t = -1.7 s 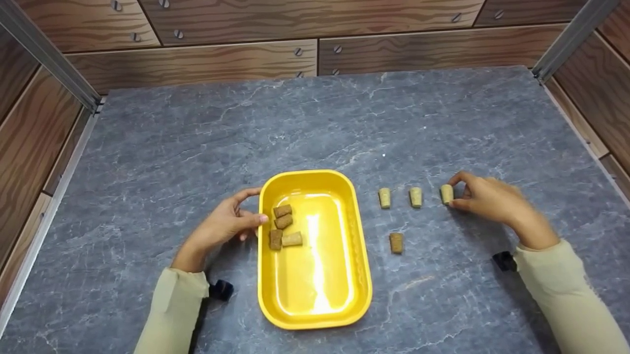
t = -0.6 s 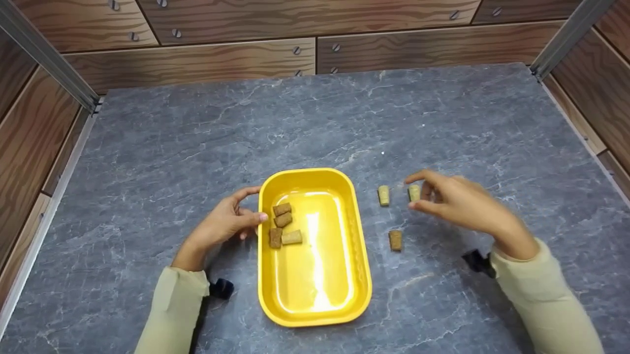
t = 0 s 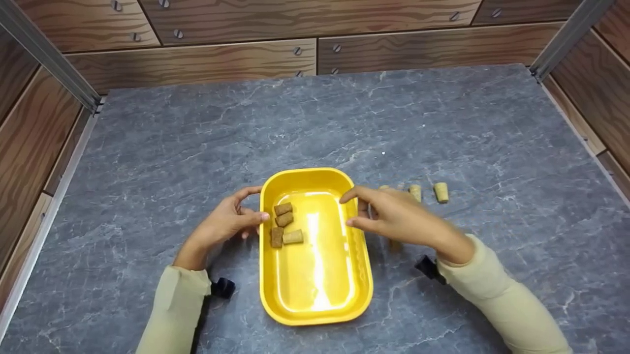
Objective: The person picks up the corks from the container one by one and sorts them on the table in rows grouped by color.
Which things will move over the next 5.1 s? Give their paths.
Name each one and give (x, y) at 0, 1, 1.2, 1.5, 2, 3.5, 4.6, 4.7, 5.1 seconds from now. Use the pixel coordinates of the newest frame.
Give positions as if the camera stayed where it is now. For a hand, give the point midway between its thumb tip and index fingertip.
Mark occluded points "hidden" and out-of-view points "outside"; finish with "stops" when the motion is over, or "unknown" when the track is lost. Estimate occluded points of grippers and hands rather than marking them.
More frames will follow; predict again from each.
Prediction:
light tan cork: (292, 237) (292, 237) (292, 237) (292, 237) (293, 239) (309, 253) (309, 244) (314, 236) (354, 206)
right hand: (353, 217) (313, 233) (312, 236) (311, 238) (312, 240) (318, 250) (321, 247) (326, 240) (363, 213)

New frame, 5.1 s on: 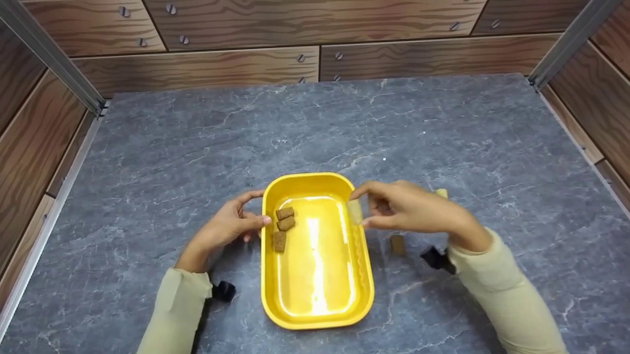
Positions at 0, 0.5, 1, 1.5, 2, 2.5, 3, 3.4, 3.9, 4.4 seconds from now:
light tan cork: (355, 210) (426, 185) (471, 183) (467, 190) (470, 196) stops
right hand: (365, 218) (433, 195) (473, 190) (471, 196) (474, 201) (472, 203) (472, 201) (470, 191) (428, 198) (383, 205)

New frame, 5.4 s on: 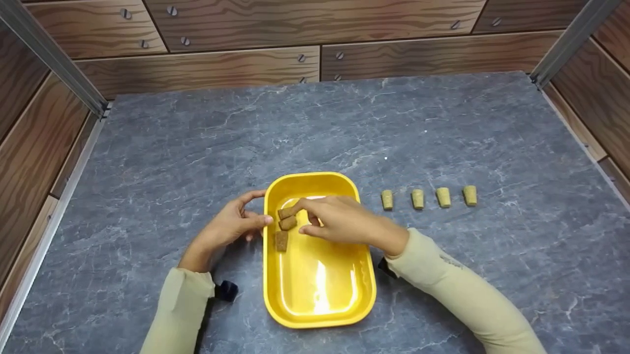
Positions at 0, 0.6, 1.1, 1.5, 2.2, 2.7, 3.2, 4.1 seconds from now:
dark brown cork: (282, 241) (282, 241) (282, 241) (283, 243) (288, 246) (294, 246) (294, 250) (323, 221)
right hand: (304, 226) (298, 234) (295, 236) (298, 239) (304, 242) (312, 247) (304, 249) (334, 224)

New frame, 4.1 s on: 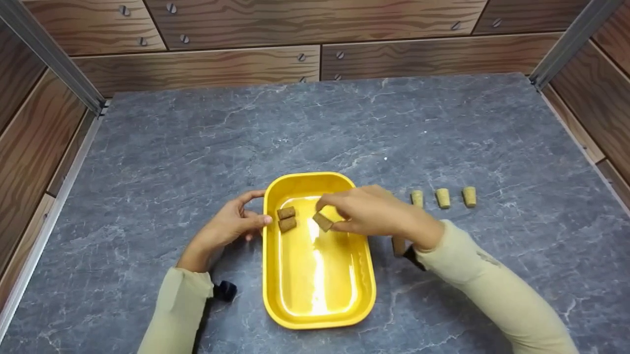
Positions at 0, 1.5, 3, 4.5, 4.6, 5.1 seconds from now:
dark brown cork: (323, 221) (426, 238) stops
right hand: (334, 224) (433, 243) stops

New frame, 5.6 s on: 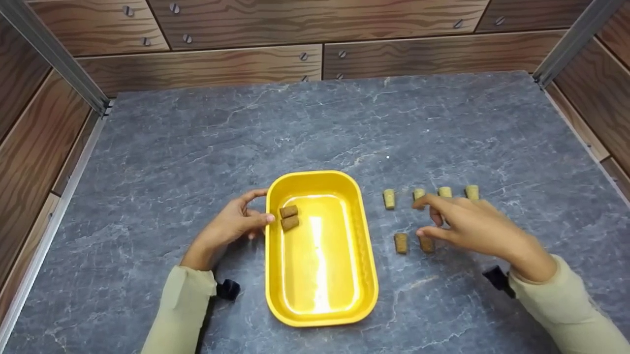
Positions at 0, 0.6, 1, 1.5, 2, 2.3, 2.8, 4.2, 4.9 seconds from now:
dark brown cork: (289, 223) (289, 223) (289, 223) (289, 223) (289, 223) (289, 223) (291, 225) (307, 233) (310, 233)
right hand: (419, 225) (380, 212) (344, 210) (318, 217) (309, 223) (309, 228) (306, 226) (321, 235) (315, 237)

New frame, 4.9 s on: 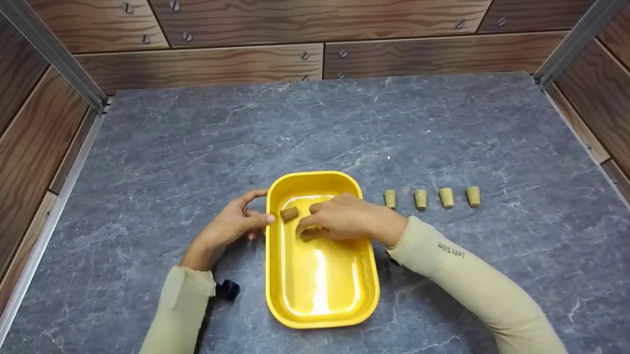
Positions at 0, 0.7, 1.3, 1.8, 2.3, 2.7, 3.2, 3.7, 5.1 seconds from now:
dark brown cork: (310, 234) (314, 223) (368, 212) (422, 219) (454, 229) (464, 235) (460, 239) (459, 240) hidden
right hand: (315, 238) (324, 227) (377, 219) (430, 226) (458, 235) (468, 241) (464, 245) (462, 243) (359, 215)

